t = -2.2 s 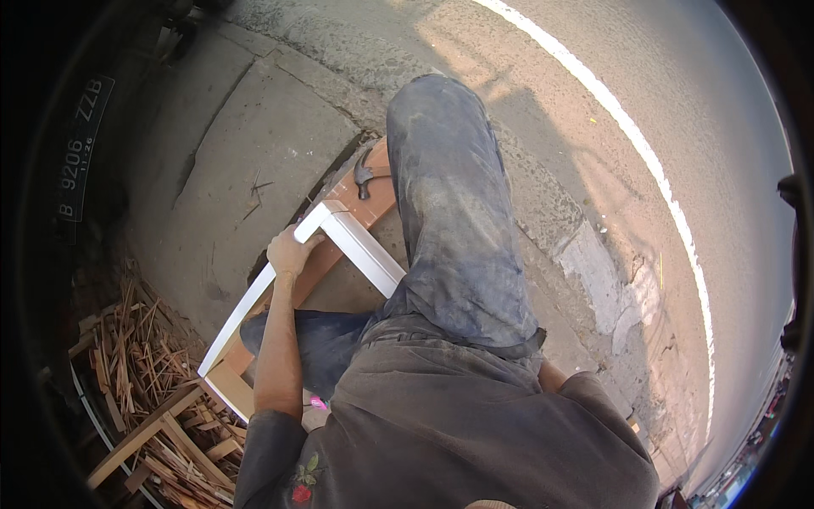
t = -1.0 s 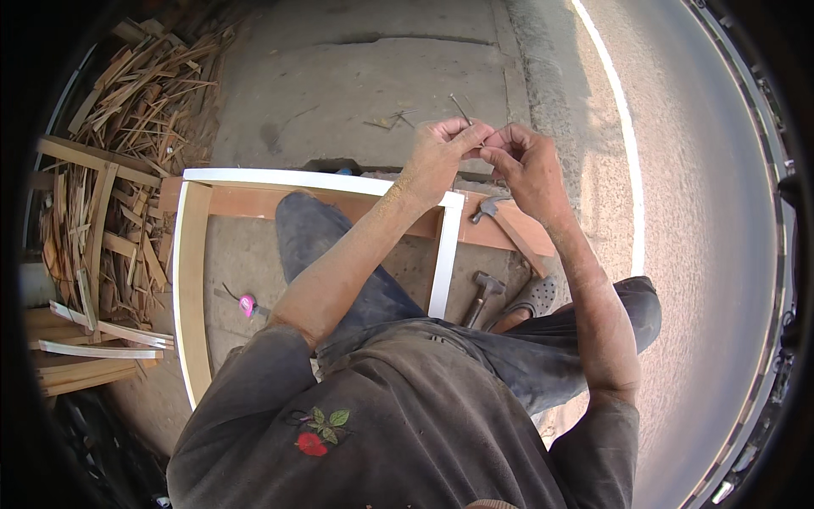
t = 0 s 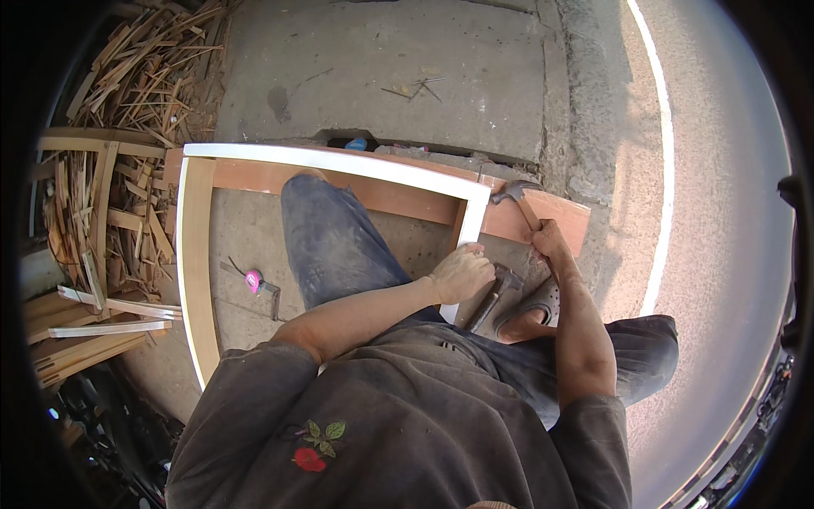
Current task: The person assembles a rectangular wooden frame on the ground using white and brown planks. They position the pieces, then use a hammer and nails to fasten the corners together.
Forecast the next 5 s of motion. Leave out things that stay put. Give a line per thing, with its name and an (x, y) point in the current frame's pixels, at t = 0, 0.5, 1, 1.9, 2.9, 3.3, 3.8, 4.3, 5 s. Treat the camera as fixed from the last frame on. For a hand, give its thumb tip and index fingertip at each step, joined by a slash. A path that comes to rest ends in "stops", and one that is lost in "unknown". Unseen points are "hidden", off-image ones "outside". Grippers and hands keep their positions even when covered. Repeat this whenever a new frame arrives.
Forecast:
claw hammer with wooden handle: (529, 215) (534, 120) (531, 147) (545, 148) (518, 156) (514, 156) (537, 122) (554, 110) (557, 114)
left hand: (491, 280)/(484, 276) (492, 279)/(485, 276) (490, 279)/(485, 276) (402, 144)/(390, 149) (411, 147)/(400, 156) stops
right hand: (525, 234)/(529, 234) (553, 147)/(551, 139) (557, 162)/(553, 153) (551, 173)/(546, 162) (553, 159)/(547, 153) (548, 154)/(544, 147) (556, 149)/(553, 139) stops

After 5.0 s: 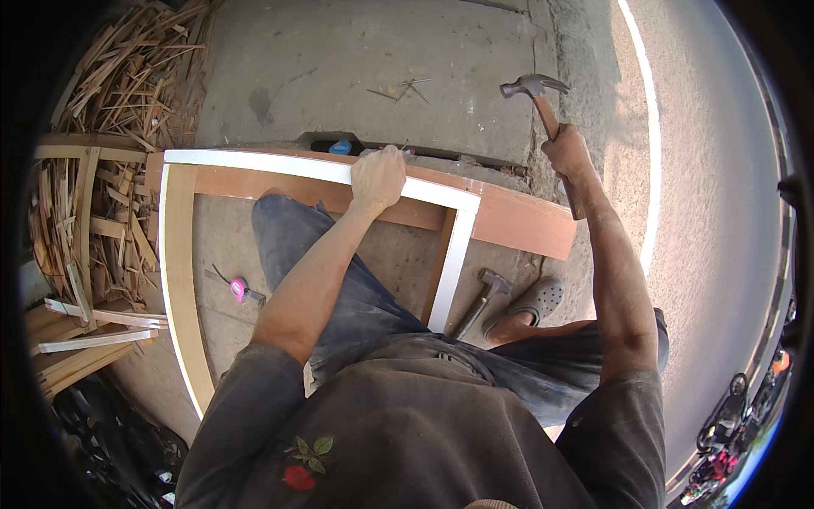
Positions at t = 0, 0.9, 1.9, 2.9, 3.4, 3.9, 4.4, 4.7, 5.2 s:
claw hammer with wooden handle: (549, 120) (520, 146) (509, 147) (650, 270) (547, 160) (363, 282) (114, 261) (97, 287) (44, 316)
long steel nail: hidden hidden (407, 150) (325, 473) (281, 483) (172, 456) hidden hidden hidden
left hand: (400, 154)/(390, 163) (400, 154)/(391, 164) (400, 159)/(394, 169) (325, 466)/(326, 472) (291, 491)/(296, 486) (168, 466)/(189, 467) unknown
right hand: (547, 151)/(546, 147) (545, 174)/(536, 168) (530, 164)/(531, 158) (643, 289)/(668, 295) (503, 169)/(558, 200) (338, 300)/(377, 322) (93, 310)/(142, 325) (84, 344)/(112, 328) unknown

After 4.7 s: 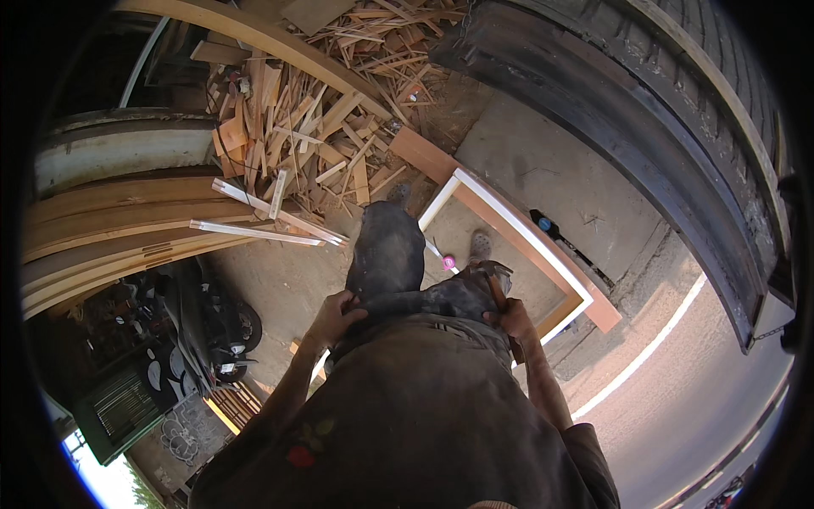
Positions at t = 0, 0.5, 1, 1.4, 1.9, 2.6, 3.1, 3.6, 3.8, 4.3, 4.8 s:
claw hammer with wooden handle: (499, 295) (445, 293) (491, 183) (500, 184) (493, 183) (495, 182) (501, 157) (504, 153) (504, 148) (506, 148) (490, 181)
long steel nail: hidden hidden (434, 141) (457, 145) (469, 152) (470, 157) (468, 159) stops
left hand: (366, 317)/(358, 308) (333, 253)/(335, 258) (436, 146)/(438, 146) (454, 145)/(455, 144) (466, 162)/(467, 163) (469, 166)/(469, 168) (470, 165)/(468, 168) (472, 166)/(468, 170) (472, 167)/(468, 170) (470, 168)/(469, 168) (459, 196)/(454, 175)
right hand: (485, 317)/(495, 311) (430, 311)/(431, 311) (478, 190)/(484, 198) (489, 192)/(496, 196) (485, 195)/(492, 196) (485, 192)/(494, 195) (508, 172)/(512, 164) (514, 163)/(513, 155) (512, 166)/(512, 156) (512, 165)/(512, 155) (482, 191)/(491, 190)

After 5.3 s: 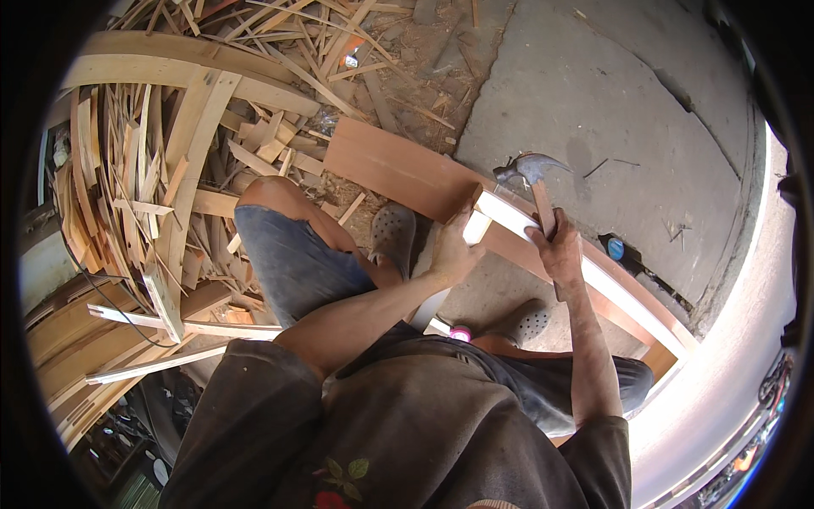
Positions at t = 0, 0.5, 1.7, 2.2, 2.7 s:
claw hammer with wooden handle: (543, 201) (541, 201) (560, 201) (563, 208) (562, 209)
left hand: (479, 242)/(468, 201) (473, 240)/(466, 200) (476, 237)/(468, 199) (483, 238)/(470, 201) (495, 220)/(476, 188)
right hand: (528, 230)/(546, 224) (525, 230)/(544, 226) (576, 233)/(579, 210) (573, 241)/(577, 225) (573, 241)/(575, 225)

